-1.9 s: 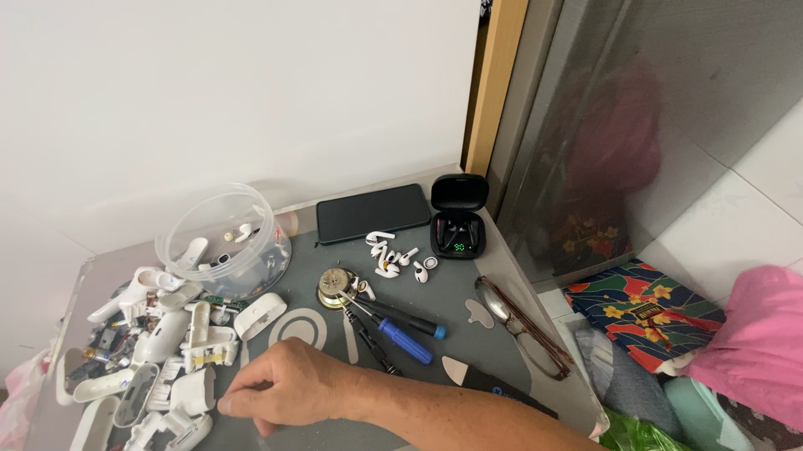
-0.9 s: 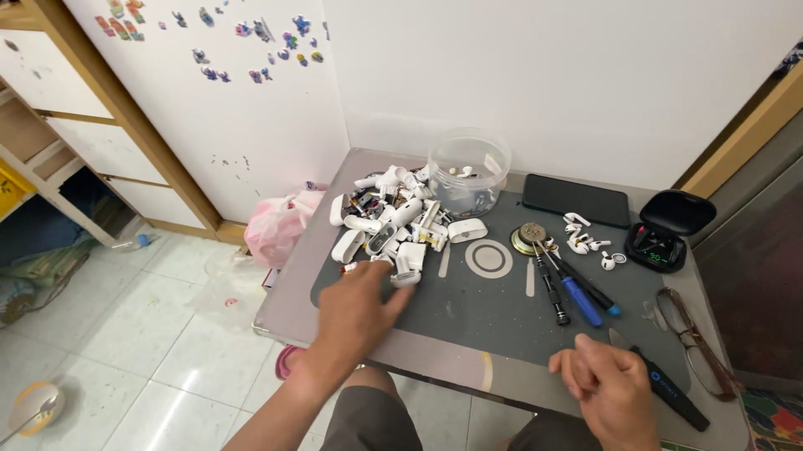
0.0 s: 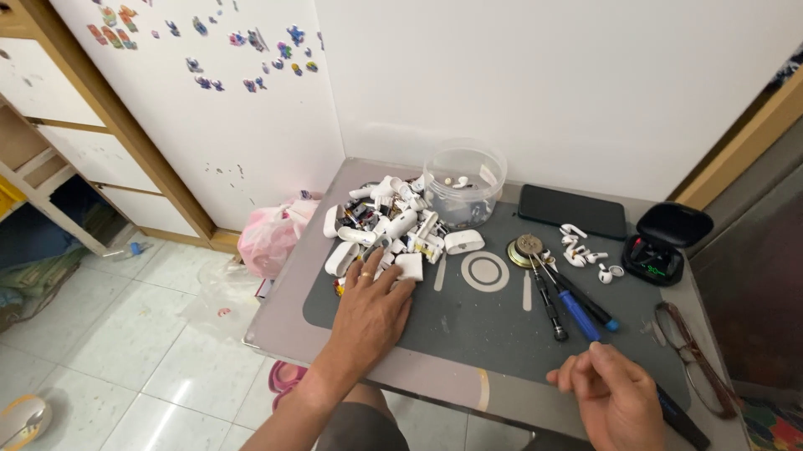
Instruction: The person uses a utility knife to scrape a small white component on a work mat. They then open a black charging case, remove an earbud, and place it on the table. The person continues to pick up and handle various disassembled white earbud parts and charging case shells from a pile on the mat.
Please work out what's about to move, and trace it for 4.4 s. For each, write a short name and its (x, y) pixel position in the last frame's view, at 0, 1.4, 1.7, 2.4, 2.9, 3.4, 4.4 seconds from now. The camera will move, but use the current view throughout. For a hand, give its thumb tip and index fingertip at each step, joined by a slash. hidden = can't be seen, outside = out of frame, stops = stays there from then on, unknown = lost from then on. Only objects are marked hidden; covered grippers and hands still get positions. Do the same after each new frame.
white oval lid liner: hidden (367, 164) (466, 310) (492, 339) (505, 333) (528, 314) (525, 321)
left hand: (409, 292)/(410, 286) (368, 179)/(372, 154) (465, 320)/(469, 285) (478, 340)/(491, 328) (475, 338)/(482, 325) (357, 204)/(353, 189) (480, 343)/(487, 313)

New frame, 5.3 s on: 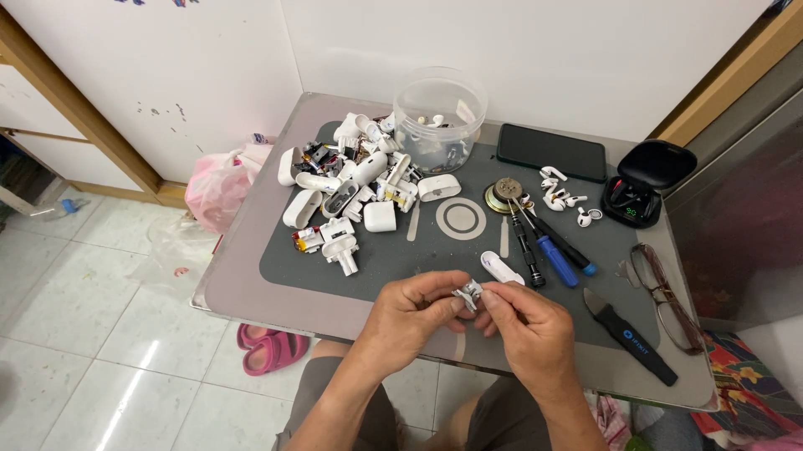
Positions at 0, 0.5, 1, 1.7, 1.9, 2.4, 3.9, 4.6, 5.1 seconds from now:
small metal hinge piece: (468, 294) (472, 295) (470, 297) (472, 291) (470, 289) (470, 293) (476, 276) stops
white charging case lid shell: hidden hidden hidden hidden hidden hidden hidden (346, 112) (322, 115)
left hand: (460, 302)/(470, 279) (464, 304)/(470, 278) (464, 307)/(470, 279) (466, 305)/(471, 292) (462, 301)/(471, 294) (459, 299)/(470, 309) (457, 277)/(433, 300) (325, 106)/(337, 101) (317, 115)/(309, 116)
right hand: (487, 295)/(477, 292) (491, 294)/(480, 292) (486, 297)/(479, 295) (486, 299)/(479, 292) (484, 302)/(478, 297) (482, 304)/(477, 301) (548, 280)/(532, 281) (518, 287)/(504, 289) unknown

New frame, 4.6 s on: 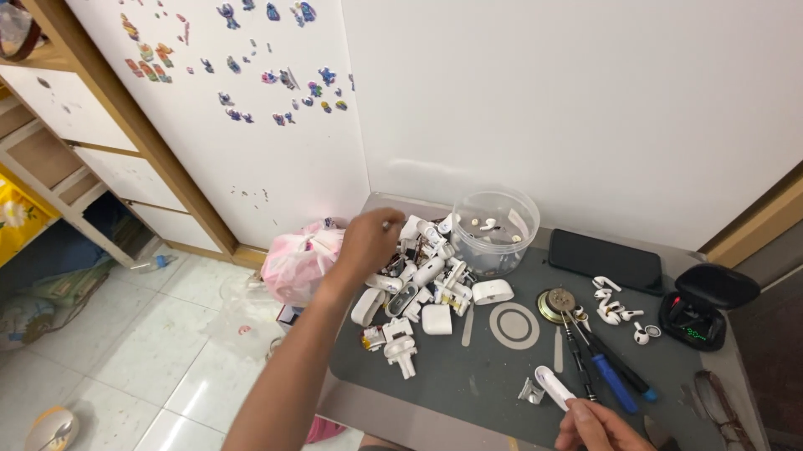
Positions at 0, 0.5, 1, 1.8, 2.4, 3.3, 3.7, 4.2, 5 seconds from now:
white charging case lid shell: (412, 228) (389, 223) (397, 239) (414, 275) (488, 369) (509, 368) stops
thin white plastic case insert: hidden hidden hidden hidden hidden hidden (416, 222) (402, 233) hidden
left hand: (396, 226)/(405, 219) (385, 224)/(379, 226) (394, 221)/(396, 223) (426, 253)/(437, 229) (491, 346)/(493, 344) (421, 226)/(421, 227) (406, 217)/(407, 215) (404, 219)/(391, 240) (400, 219)/(407, 227)

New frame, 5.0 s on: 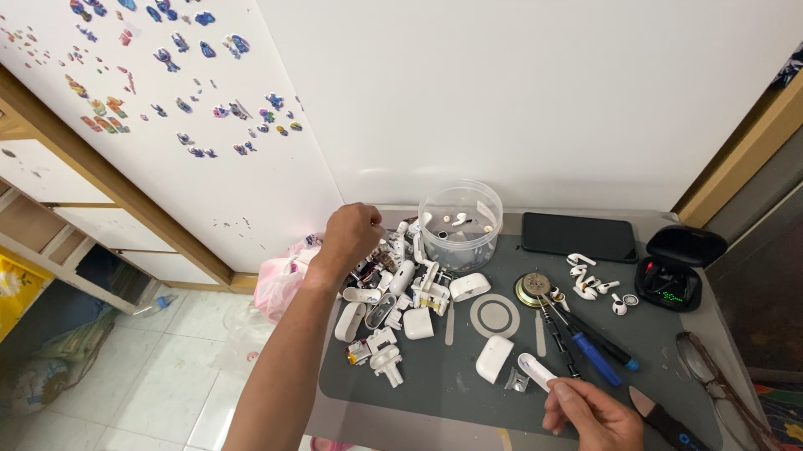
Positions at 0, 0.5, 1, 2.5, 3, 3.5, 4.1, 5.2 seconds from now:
thin white plastic case insert: hidden hidden hidden hidden (423, 330) (452, 373) (425, 348) (448, 374)
small copper-colored component: hidden hidden hidden (384, 206) (423, 293) (439, 335) hidden (423, 343)
left hand: (369, 228)/(379, 235) (370, 223)/(380, 229) (406, 224)/(396, 232) (379, 224)/(381, 219) (421, 301)/(438, 309) (452, 343)/(462, 361) (444, 349)/(433, 333) (456, 375)/(452, 360)

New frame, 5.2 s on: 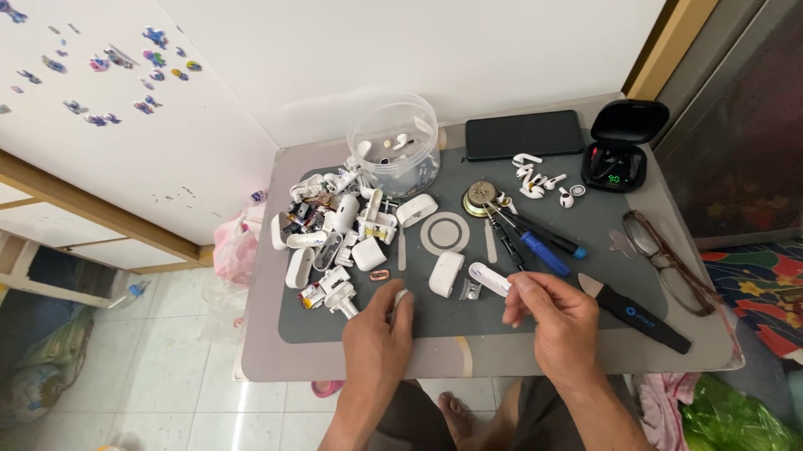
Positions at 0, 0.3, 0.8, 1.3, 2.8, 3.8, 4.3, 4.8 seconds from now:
white charging case lid shell: (445, 273) (445, 273) (445, 273) (445, 273) (448, 273) (475, 269) stops
thin white plastic case insert: (400, 299) (424, 281) (422, 281) (427, 288) (427, 292) (446, 298) (455, 301) (455, 301)
white molded earbud holder: hidden hidden hidden hidden hidden (313, 186) (307, 188) (293, 161)
left hand: (407, 298)/(405, 285) (439, 281)/(425, 250) (426, 281)/(425, 265) (409, 284)/(418, 267) (451, 296)/(434, 253) (466, 292)/(449, 259) (318, 193)/(314, 179) (293, 167)/(300, 180)
right hand: (521, 282)/(509, 282) (531, 279)/(516, 278) (544, 279)/(533, 301) (608, 283)/(549, 268) (567, 278)/(533, 266) (566, 275)/(542, 264) (566, 276)/(546, 262) (565, 284)/(546, 264)

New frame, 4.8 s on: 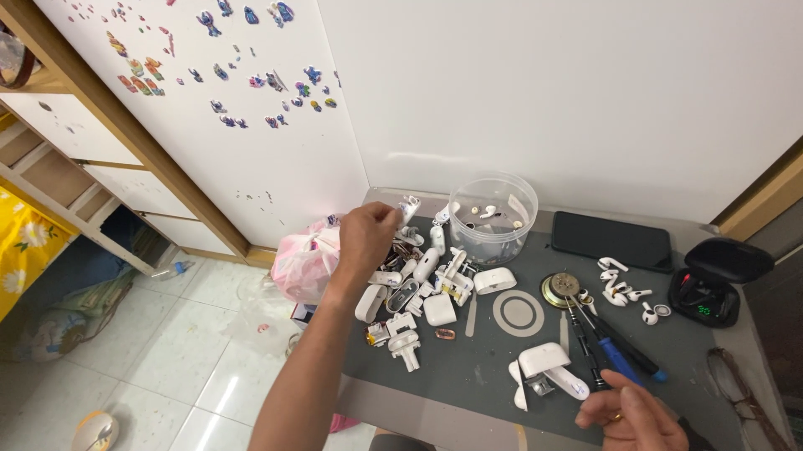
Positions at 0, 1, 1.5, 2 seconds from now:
white molded earbud holder: (406, 209) (405, 230) (415, 236) (426, 233)
left hand: (401, 213)/(403, 226) (393, 235)/(396, 228) (392, 249)/(414, 229) (419, 247)/(425, 235)

